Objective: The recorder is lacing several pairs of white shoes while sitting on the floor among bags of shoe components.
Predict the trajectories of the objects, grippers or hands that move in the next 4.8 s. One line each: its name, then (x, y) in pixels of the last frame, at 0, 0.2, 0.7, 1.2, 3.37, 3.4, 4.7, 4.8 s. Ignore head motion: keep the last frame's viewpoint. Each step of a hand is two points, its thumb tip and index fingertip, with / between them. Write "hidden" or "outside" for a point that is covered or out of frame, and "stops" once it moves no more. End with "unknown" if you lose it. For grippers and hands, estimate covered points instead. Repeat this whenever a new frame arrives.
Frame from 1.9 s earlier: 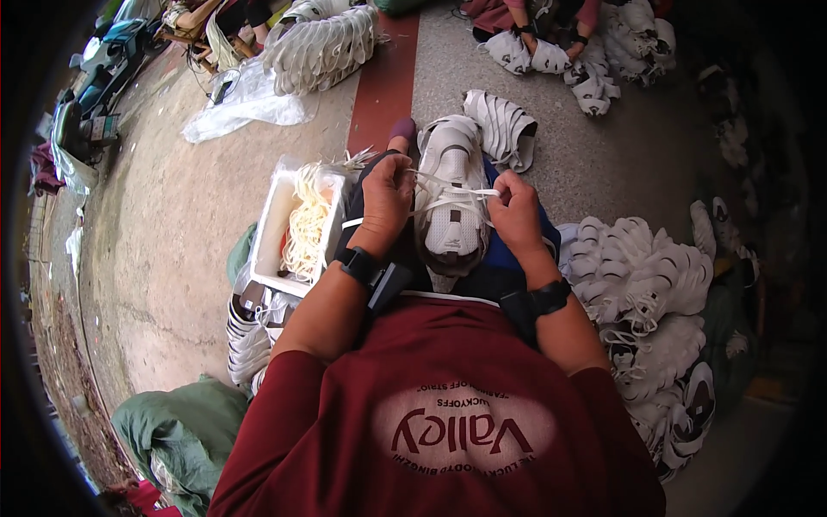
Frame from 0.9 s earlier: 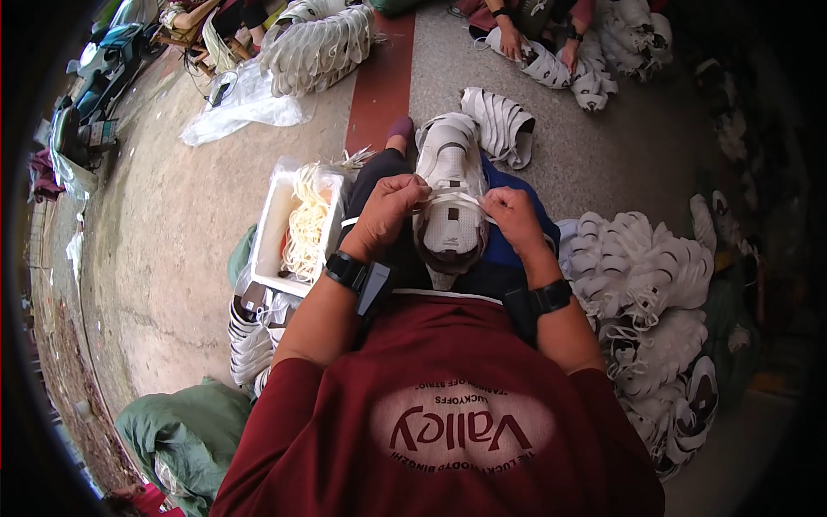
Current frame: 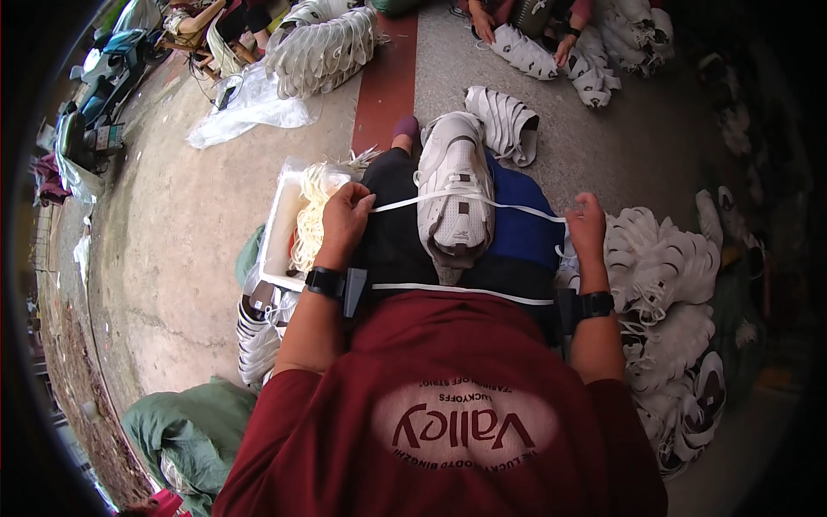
left hand: (376, 194)/(371, 189) (442, 205)/(430, 179) (440, 199)/(435, 181) (438, 201)/(436, 180) (277, 232)/(277, 230) (269, 235)/(269, 234) (426, 201)/(424, 208) (427, 201)/(424, 209)
right hand: (569, 212)/(579, 199) (484, 222)/(498, 183) (472, 191)/(477, 172) (457, 174)/(466, 178) (630, 228)/(631, 227) (636, 232)/(636, 232) (485, 190)/(490, 192) (482, 187)/(489, 189)

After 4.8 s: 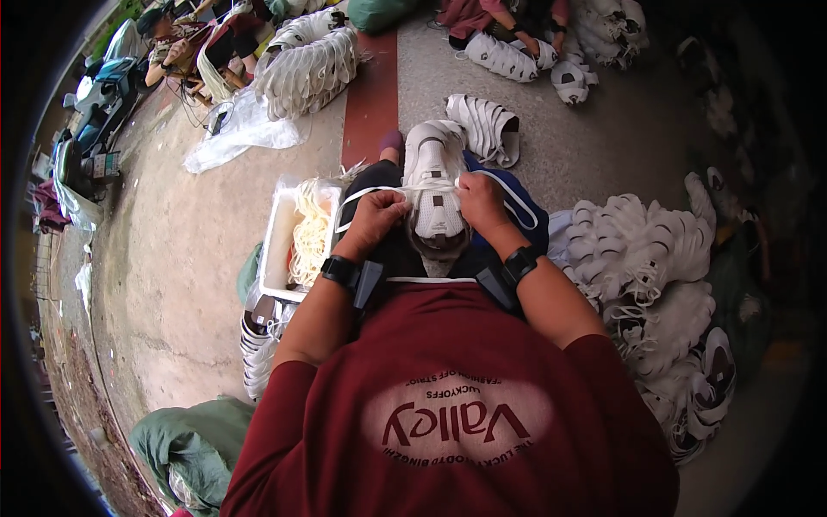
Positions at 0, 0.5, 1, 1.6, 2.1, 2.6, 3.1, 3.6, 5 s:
left hand: (410, 203)/(408, 211) (444, 203)/(443, 199) (452, 203)/(448, 204) (432, 239)/(426, 238) (410, 189)/(408, 187) (417, 187)/(411, 186) (419, 201)/(413, 202) (413, 202)/(411, 199) (426, 210)/(419, 212)
right hand: (462, 186)/(468, 188) (458, 203)/(462, 196) (462, 197)/(462, 194) (465, 200)/(467, 199) (432, 204)/(428, 196) (436, 206)/(429, 191) (424, 199)/(425, 196) (427, 209)/(427, 207) (462, 196)/(459, 197)

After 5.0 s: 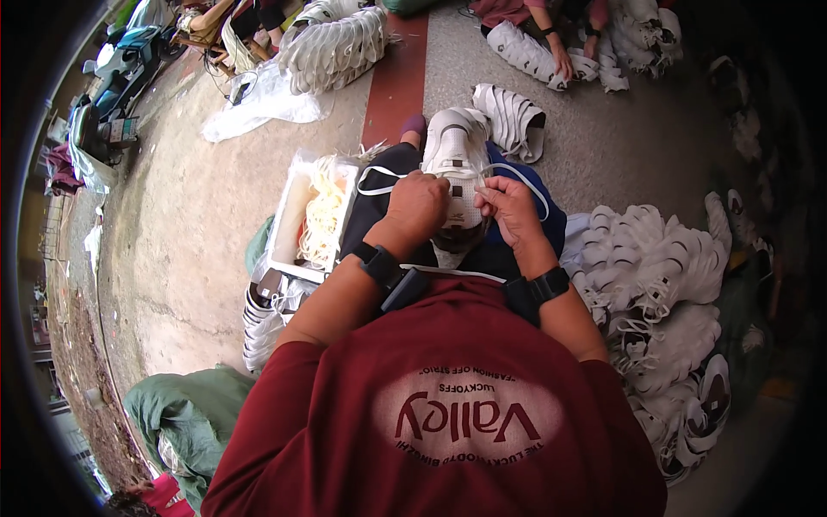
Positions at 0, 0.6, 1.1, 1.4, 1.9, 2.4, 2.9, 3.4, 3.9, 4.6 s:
left hand: (443, 197)/(436, 199) (439, 197)/(437, 195) (446, 191)/(442, 191) (456, 196)/(455, 190) (455, 218)/(454, 210) (440, 197)/(439, 206) (435, 196)/(436, 204) (437, 200)/(439, 199) (435, 207)/(436, 200) (420, 192)/(421, 187)
right hand: (481, 187)/(478, 187) (480, 186)/(477, 188) (482, 185)/(478, 187) (489, 182)/(483, 186) (474, 189)/(474, 195) (469, 199)/(473, 201) stops

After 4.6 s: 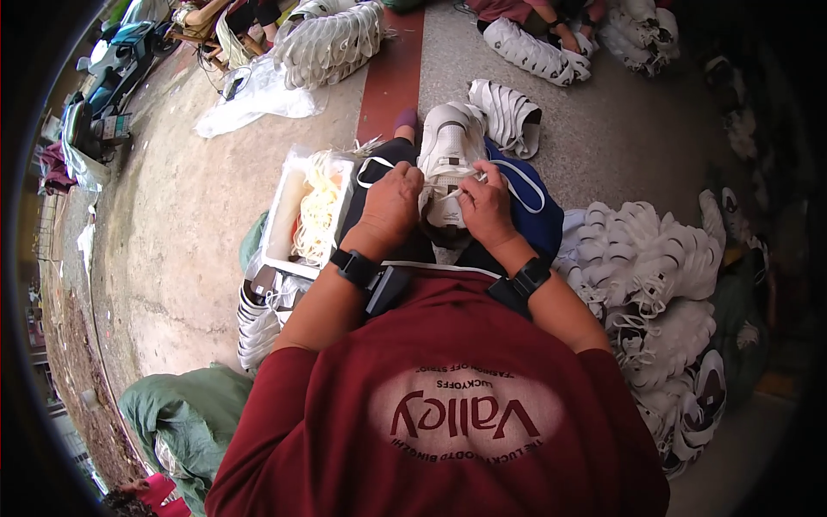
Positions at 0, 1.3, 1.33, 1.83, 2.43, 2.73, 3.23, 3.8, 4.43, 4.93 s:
flat white shoelace: (450, 177) (454, 176) (454, 176) (455, 181) (454, 180) (457, 181) (455, 183) (465, 185) (456, 169) (451, 171)
left hand: (419, 188)/(419, 183) (436, 183)/(431, 174) (436, 183)/(431, 176) (436, 170)/(433, 177) (422, 169)/(421, 169) (437, 176)/(429, 182) (431, 175)/(428, 185) (442, 201)/(425, 187) (428, 177)/(425, 168) (414, 171)/(408, 172)
right hand: (462, 196)/(463, 186) (472, 185)/(479, 185) (472, 183)/(479, 184) (478, 165)/(477, 173) (479, 183)/(478, 183) (475, 164)/(471, 173) (475, 178)/(491, 189) (562, 196)/(570, 187) (475, 188)/(484, 166) (474, 192)/(485, 170)

